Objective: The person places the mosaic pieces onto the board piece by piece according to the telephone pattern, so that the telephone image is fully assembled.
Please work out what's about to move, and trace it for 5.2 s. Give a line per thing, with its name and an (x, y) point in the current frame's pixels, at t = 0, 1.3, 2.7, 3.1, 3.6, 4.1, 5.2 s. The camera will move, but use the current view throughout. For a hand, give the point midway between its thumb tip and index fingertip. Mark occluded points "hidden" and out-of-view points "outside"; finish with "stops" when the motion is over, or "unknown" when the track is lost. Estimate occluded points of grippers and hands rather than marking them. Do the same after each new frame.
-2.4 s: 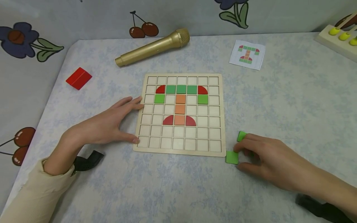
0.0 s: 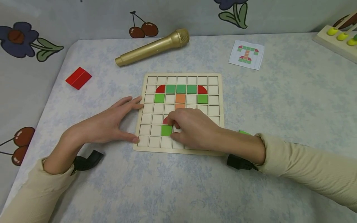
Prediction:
light green square tile: hidden hidden (253, 148) (239, 141) (191, 135) (179, 130) (178, 131)
right hand: (173, 131) (228, 142) (259, 153) (244, 147) (198, 139) (184, 133) (185, 133)

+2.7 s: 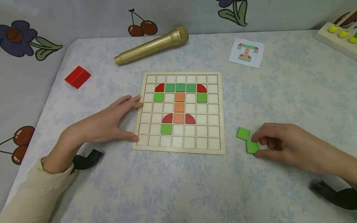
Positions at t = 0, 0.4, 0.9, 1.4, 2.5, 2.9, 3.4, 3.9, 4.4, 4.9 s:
light green square tile: (252, 147) (239, 140) (191, 134) (178, 128) stops
light green square tile: (243, 133) (243, 133) (243, 133) (243, 133) (243, 133) (243, 133) (243, 133) (245, 135) (244, 135) (217, 132)
right hand: (258, 152) (244, 146) (197, 138) (183, 132) (184, 132) (199, 131) (240, 137) (249, 139) (249, 140) (222, 137)

